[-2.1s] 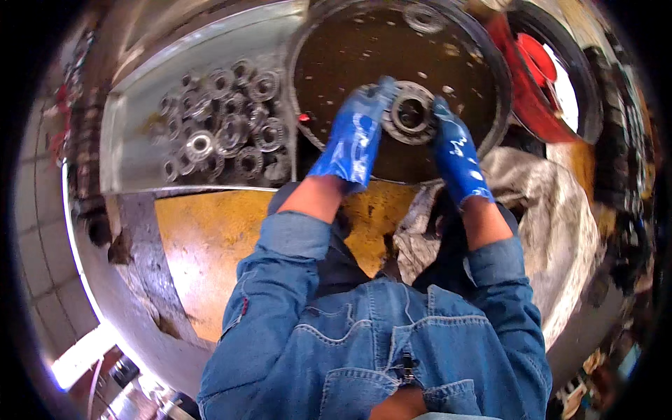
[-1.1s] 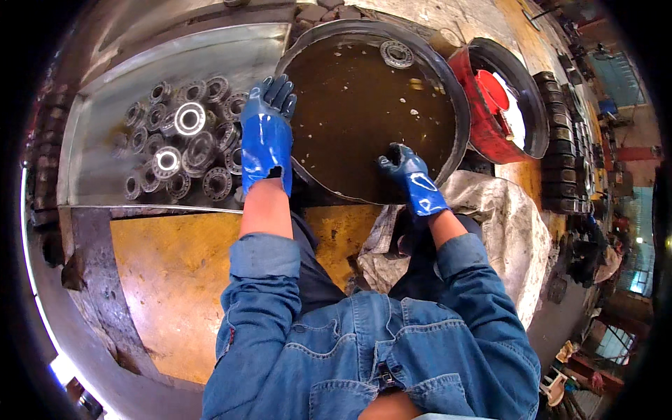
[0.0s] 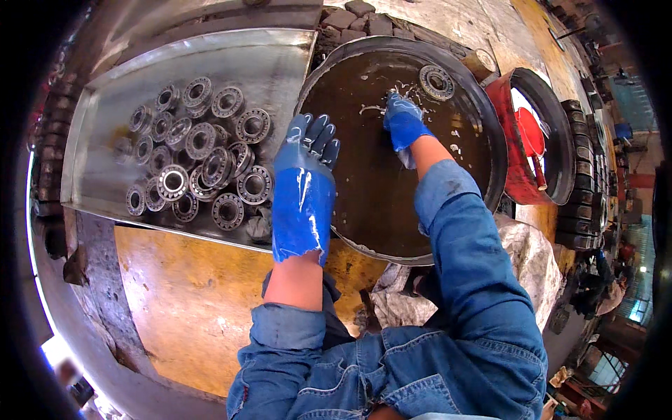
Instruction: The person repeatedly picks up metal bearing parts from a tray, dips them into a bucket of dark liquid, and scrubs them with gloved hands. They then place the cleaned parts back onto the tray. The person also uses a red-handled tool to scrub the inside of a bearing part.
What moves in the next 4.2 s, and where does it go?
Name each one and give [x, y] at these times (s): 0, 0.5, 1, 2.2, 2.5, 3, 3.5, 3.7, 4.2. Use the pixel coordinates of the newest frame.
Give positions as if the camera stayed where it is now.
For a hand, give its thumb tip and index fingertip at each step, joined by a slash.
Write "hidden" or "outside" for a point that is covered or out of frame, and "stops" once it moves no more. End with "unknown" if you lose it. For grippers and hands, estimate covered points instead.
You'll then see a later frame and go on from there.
steel roller bearing: hidden hidden hidden [392, 217] [407, 211] [405, 201] [403, 211] [399, 207] [397, 201]
left hand: [297, 129]/[310, 116] [304, 121]/[319, 115] [311, 120]/[321, 118] [296, 108]/[315, 102] [312, 108]/[332, 100] [313, 109]/[331, 101] stops
right hand: [389, 116]/[393, 95] [381, 103]/[373, 88] [374, 106]/[375, 104] [388, 204]/[388, 202] [402, 219]/[402, 210] [393, 209]/[398, 198] [392, 217]/[393, 208] [390, 216]/[393, 208] [391, 211]/[401, 200]

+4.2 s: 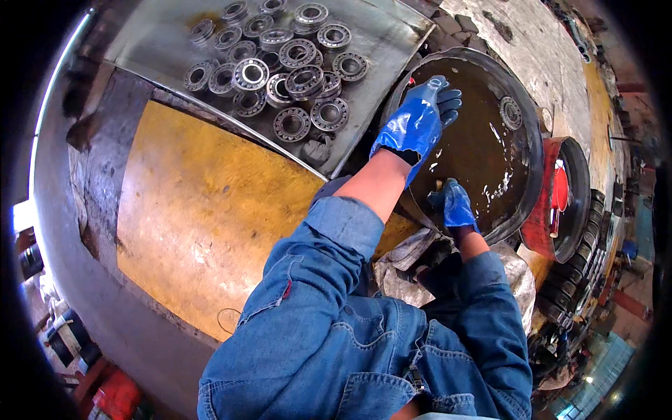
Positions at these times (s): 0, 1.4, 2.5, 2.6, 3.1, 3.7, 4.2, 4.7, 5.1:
left hand: [437, 81]/[446, 81] [425, 68]/[439, 74] [430, 69]/[449, 72] stops
right hand: [431, 195]/[442, 190] [434, 200]/[435, 194] [433, 197]/[436, 190] [433, 194]/[437, 188] [437, 189]/[443, 184] [441, 184]/[443, 185] [437, 185]/[439, 183] [439, 184]/[446, 179] [436, 178]/[439, 178]

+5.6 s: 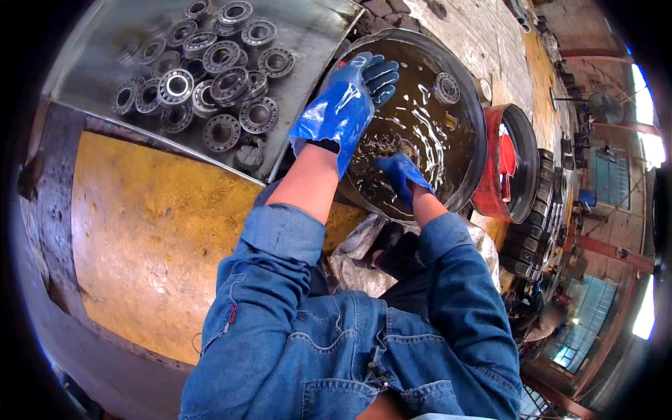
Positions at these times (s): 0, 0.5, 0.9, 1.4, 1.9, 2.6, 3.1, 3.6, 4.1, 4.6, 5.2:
right hand: [377, 164]/[383, 160] [378, 172]/[379, 168] [377, 178]/[379, 170] [380, 186]/[378, 178] [376, 176]/[380, 177] [375, 174]/[379, 171] [373, 174]/[380, 173] [373, 171]/[377, 170] [373, 176]/[378, 172] [378, 178]/[379, 177] [375, 176]/[377, 167]

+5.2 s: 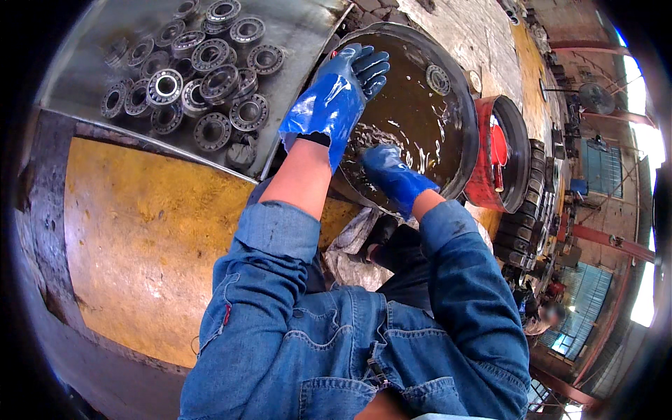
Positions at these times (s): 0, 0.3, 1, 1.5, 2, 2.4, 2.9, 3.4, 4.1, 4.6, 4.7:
steel roller bearing: [366, 155] [361, 151] [375, 148] [381, 147] [377, 151] [374, 154] [364, 159] [421, 170] [420, 152] [416, 151] [413, 149]
left hand: [355, 47]/[372, 49] [346, 49]/[365, 49] [361, 47]/[378, 48] [355, 49]/[372, 49] [349, 49]/[368, 49] [354, 47]/[371, 49] [362, 53]/[378, 56] [375, 71]/[382, 75] [387, 95]/[385, 99] [398, 107]/[396, 112] [394, 106]/[391, 111]
right hand: [367, 170]/[369, 161] [366, 171]/[367, 164] [376, 163]/[378, 155] [374, 156]/[377, 157] [369, 163]/[372, 158] [369, 166]/[372, 161] [364, 170]/[369, 166] [422, 175]/[410, 176] [416, 172]/[404, 167] [420, 164]/[408, 159] [421, 162]/[408, 158]

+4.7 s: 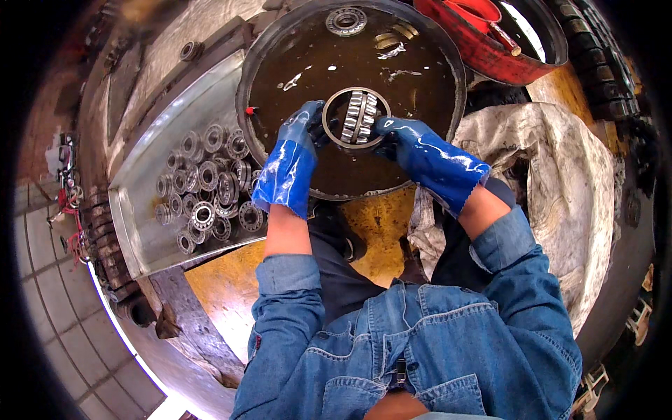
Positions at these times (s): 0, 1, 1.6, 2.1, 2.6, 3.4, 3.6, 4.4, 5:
steel roller bearing: [356, 118] [342, 120] [358, 120] [380, 117] [396, 118] [220, 167] [155, 247] stops
left hand: [309, 103]/[321, 102] [312, 98]/[328, 99] [315, 107]/[323, 106] [339, 115]/[345, 108] [363, 112]/[372, 108] [207, 165]/[216, 152] [224, 140]/[234, 127] [252, 113]/[264, 99] [259, 103]/[272, 94]
right hand: [379, 119]/[368, 125] [371, 89]/[358, 103] [372, 95]/[358, 108] [381, 96]/[368, 107] [393, 92]/[380, 102] [388, 123]/[389, 114] [391, 134]/[404, 114] [417, 103]/[426, 100] [418, 105]/[426, 109]

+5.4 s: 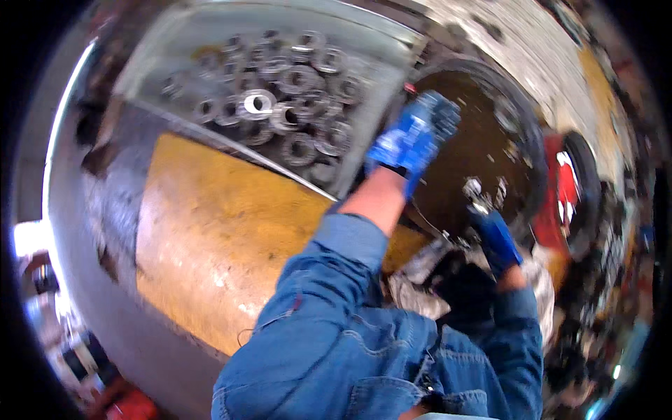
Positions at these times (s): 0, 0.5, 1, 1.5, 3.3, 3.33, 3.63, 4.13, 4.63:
steel roller bearing: [478, 208] [435, 201] [437, 201] [433, 198] [441, 194] stops
left hand: [430, 94]/[443, 102] [419, 87]/[431, 93] [417, 87]/[430, 93] [424, 92]/[437, 97] [432, 95]/[442, 99] [431, 95]/[441, 99] [426, 97]/[436, 101] [431, 94]/[442, 98] [423, 89]/[437, 91]
right hand: [471, 211]/[466, 207] [429, 204]/[430, 209] [427, 203]/[432, 201] [429, 202]/[431, 199] [433, 200]/[435, 194] [432, 200]/[436, 193] [426, 203]/[438, 193] [436, 199]/[444, 190] [439, 202]/[436, 193]

